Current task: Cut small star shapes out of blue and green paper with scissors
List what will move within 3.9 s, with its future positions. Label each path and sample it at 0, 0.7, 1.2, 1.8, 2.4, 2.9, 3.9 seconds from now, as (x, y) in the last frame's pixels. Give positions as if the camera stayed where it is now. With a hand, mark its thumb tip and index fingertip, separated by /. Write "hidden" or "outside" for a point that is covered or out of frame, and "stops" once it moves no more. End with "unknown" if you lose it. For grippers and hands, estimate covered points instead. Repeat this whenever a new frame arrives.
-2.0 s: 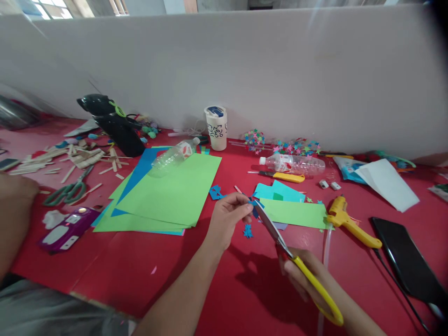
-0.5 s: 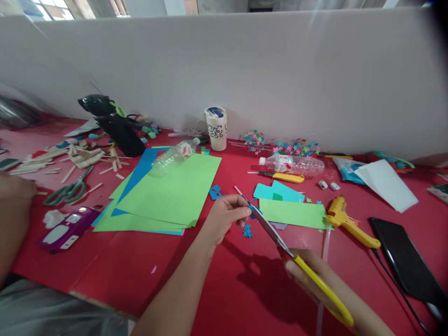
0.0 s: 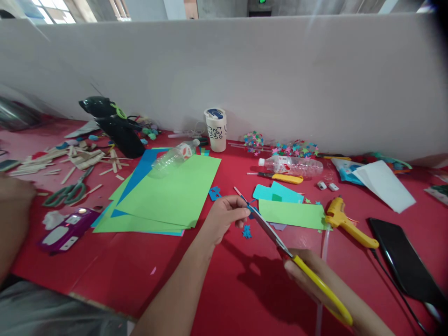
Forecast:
small blue paper sheet with cutouts: (251, 211) (251, 212) (252, 211) (252, 212) (259, 213) (261, 210) (257, 215)
left hand: (250, 212)/(246, 212) (250, 211)/(245, 212) (250, 211)/(246, 212) (249, 209)/(247, 212) (255, 210)/(252, 213) stops

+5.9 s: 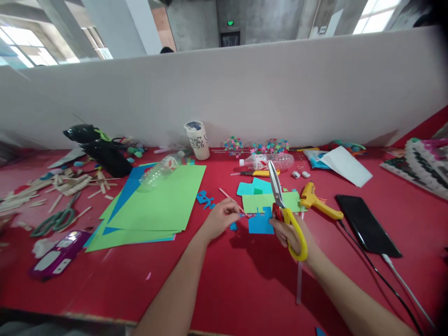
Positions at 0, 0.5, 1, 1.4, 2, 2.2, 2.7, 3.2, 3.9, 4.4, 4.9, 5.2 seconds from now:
yellow-handled scissors: (284, 211) (285, 209) (279, 212) (282, 210) (270, 227) (269, 231) stops
small blue paper sheet with cutouts: (260, 222) (260, 222) (262, 225) (259, 219) (230, 194) (227, 193) (228, 194) (227, 194) (226, 195) (226, 195) stops
small blue paper star: (237, 210) (235, 223) (234, 224) stops
left hand: (239, 216)/(238, 220) (235, 228)/(231, 227) (260, 233)/(257, 235) (262, 224)/(262, 222) (233, 199)/(230, 201) (230, 198)/(228, 201) stops
right hand: (270, 219)/(275, 224) (273, 217)/(281, 225) (268, 224)/(279, 230) (269, 219)/(273, 225) (258, 240)/(273, 242) (258, 242)/(272, 245) (258, 241)/(271, 246) (256, 239)/(270, 249) (256, 240)/(272, 250) (256, 240)/(272, 249) (256, 240)/(273, 248) (263, 238)/(269, 253)

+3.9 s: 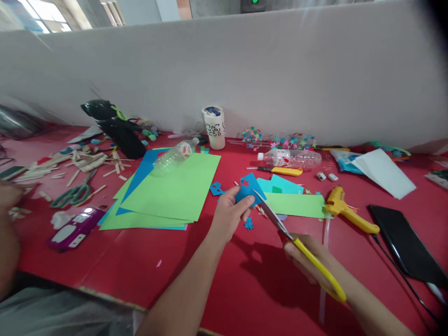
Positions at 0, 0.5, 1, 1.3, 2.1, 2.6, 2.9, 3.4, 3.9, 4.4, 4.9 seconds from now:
small blue paper sheet with cutouts: (250, 190) (250, 191) (250, 191) (253, 194) (256, 199) (256, 198) (256, 198) (257, 199) (257, 199) (257, 197) (253, 192)
right hand: (280, 245)/(297, 258) (280, 245)/(295, 257) (280, 245)/(297, 256) (290, 245)/(292, 261) (290, 246)/(299, 260) (287, 245)/(293, 262) (286, 245)/(290, 264) (283, 243)/(287, 263) (282, 241)/(290, 261) (281, 242)/(292, 261) (284, 243)/(288, 263)

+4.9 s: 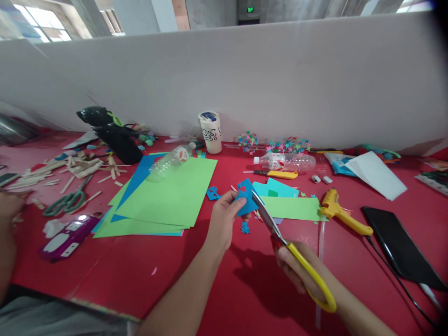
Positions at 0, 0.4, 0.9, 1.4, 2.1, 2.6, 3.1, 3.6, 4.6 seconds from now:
left hand: (246, 199)/(243, 204) (253, 205)/(251, 207) (246, 202)/(243, 201) stops

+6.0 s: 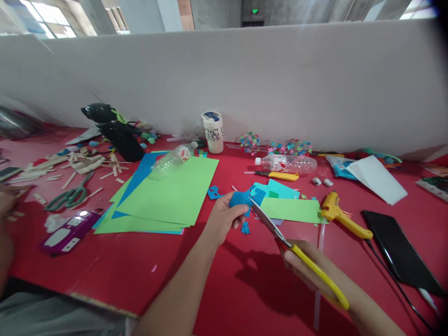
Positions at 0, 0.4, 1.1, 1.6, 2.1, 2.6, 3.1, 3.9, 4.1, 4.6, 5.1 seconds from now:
small blue paper sheet with cutouts: (244, 199) (244, 198) (248, 197) (247, 197) (247, 196) (245, 189) stops
left hand: (247, 206)/(245, 206) (247, 206)/(243, 207) (254, 203)/(253, 208) (254, 203)/(252, 207) (253, 202)/(252, 207) (246, 197)/(246, 199) (248, 199)/(249, 203) (250, 200)/(250, 203) (248, 200)/(247, 204) stops
right hand: (282, 250)/(295, 265) (281, 251)/(295, 266) (280, 246)/(285, 267) (278, 245)/(286, 268) (275, 245)/(285, 265) (273, 247)/(285, 264) (278, 250)/(285, 266) (278, 248)/(289, 267) (280, 248)/(292, 267) stops

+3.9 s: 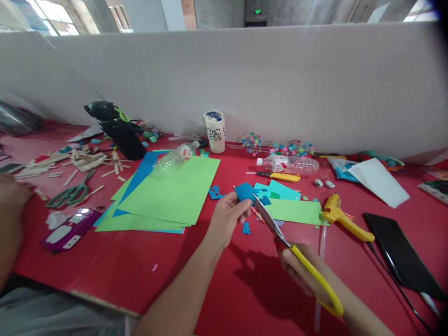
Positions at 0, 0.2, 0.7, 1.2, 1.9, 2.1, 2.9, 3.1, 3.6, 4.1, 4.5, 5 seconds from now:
left hand: (252, 200)/(252, 204) (250, 200)/(249, 204) (251, 200)/(252, 202) (248, 199)/(246, 205) (248, 199)/(245, 206) (248, 199)/(245, 205) (247, 199)/(245, 206) (244, 197)/(243, 205) (250, 201)/(252, 205) (252, 201)/(253, 206) stops

